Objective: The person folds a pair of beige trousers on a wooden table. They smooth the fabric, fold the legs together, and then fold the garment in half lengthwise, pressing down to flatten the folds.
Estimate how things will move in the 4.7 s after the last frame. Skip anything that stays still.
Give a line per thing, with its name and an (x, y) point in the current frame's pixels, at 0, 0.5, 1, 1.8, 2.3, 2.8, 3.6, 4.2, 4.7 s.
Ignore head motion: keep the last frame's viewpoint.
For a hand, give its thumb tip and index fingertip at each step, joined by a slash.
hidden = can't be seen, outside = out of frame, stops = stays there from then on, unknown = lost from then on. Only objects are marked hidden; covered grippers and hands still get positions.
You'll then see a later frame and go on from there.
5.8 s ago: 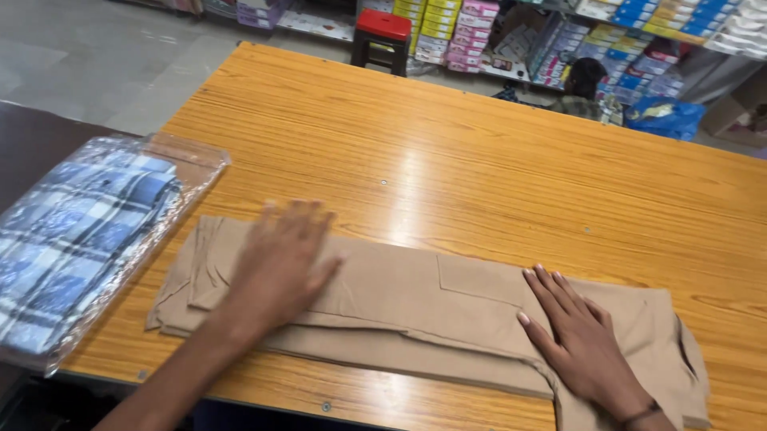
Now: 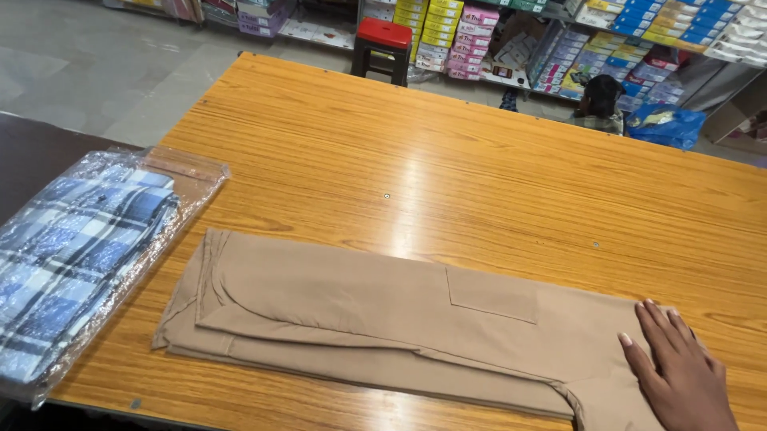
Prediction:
beige garment with a patch pocket: (457, 333) (440, 339) (446, 337) (471, 317) (435, 218) (414, 212) (415, 224) (399, 196) (404, 207)
right hand: (629, 348)/(647, 308) (562, 292)/(575, 248) (510, 320)/(513, 270) (543, 290)/(563, 259) (451, 186)/(464, 147) (546, 236)/(540, 207) (575, 215)/(578, 199) (570, 179)/(567, 162) (627, 193)/(619, 173)

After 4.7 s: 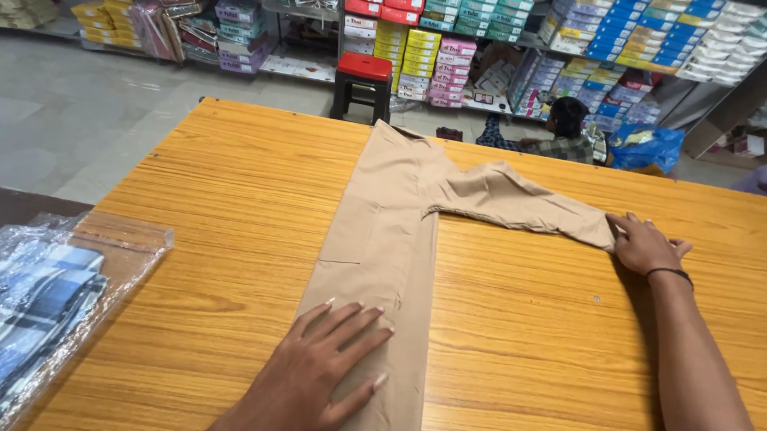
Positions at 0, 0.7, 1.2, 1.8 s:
left hand: (385, 384)/(388, 328) (408, 175)/(398, 153) (406, 169)/(394, 146) (436, 192)/(429, 168)
right hand: (618, 235)/(609, 214) (588, 229)/(594, 209) (596, 225)/(611, 208) (568, 224)/(574, 201)

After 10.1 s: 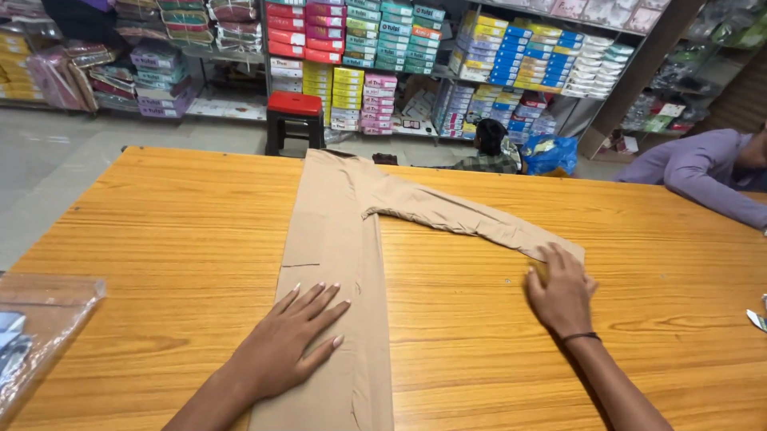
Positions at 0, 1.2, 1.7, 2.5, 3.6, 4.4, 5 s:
beige garment with a patch pocket: (340, 260) (340, 260) (339, 260) (337, 261) (358, 261) (370, 257) (366, 258)
left hand: (337, 341)/(346, 301) (337, 342)/(347, 302) (336, 341)/(345, 302) (335, 345)/(344, 304) (335, 366)/(340, 302) (313, 359)/(320, 292) (267, 324)/(267, 281)
right hand: (527, 272)/(538, 250) (534, 275)/(544, 257) (535, 275)/(545, 257) (534, 272)/(546, 261) (579, 267)/(600, 285) (554, 265)/(569, 280) (518, 287)/(531, 295)

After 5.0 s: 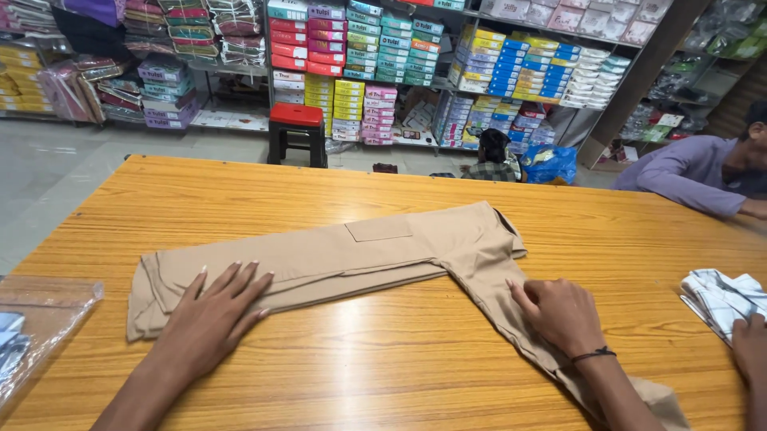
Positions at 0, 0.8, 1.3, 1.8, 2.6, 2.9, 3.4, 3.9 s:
beige garment with a patch pocket: (366, 256) (363, 256) (356, 258) (362, 258) (358, 305) (358, 301) (365, 298) (354, 302)
left hand: (269, 316)/(270, 276) (268, 311)/(267, 281) (263, 314)/(261, 284) (265, 306)/(263, 273) (245, 330)/(238, 289) (261, 314)/(254, 272) (236, 302)/(217, 259) (184, 319)/(195, 296)
right hand: (511, 287)/(523, 296) (530, 353)/(526, 317) (747, 331)/(748, 317) (618, 408)/(613, 378) (529, 344)/(511, 312) (445, 286)/(448, 256) (470, 287)/(475, 257) (473, 280)/(480, 250)

